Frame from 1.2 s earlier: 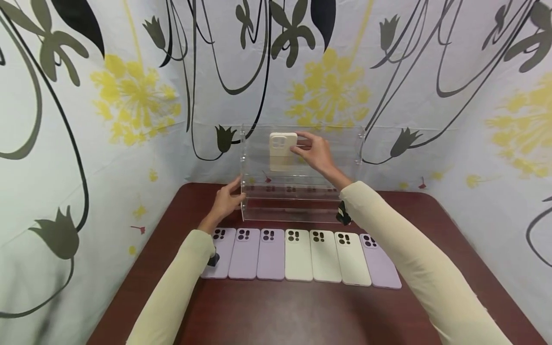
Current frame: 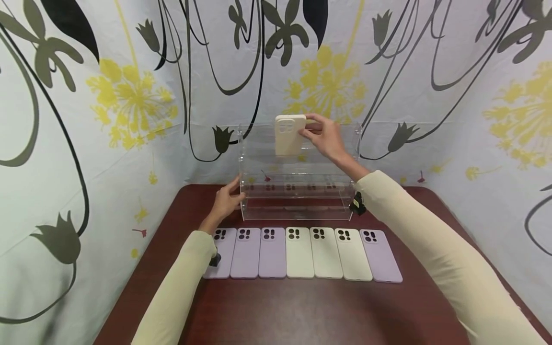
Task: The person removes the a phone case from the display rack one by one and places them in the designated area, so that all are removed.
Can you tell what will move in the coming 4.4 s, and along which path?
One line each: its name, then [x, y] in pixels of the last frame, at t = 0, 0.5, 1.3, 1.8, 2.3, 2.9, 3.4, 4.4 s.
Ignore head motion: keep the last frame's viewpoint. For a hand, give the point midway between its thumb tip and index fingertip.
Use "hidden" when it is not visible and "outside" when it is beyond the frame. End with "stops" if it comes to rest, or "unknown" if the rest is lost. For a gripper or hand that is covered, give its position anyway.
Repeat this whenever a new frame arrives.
cream phone case: [290, 135] [304, 133] [326, 154] [348, 169] [368, 187] [392, 211] [400, 229] [412, 256]
right hand: [305, 125] [320, 123] [343, 136] [365, 150] [385, 170] [408, 192] [414, 207] [423, 234]

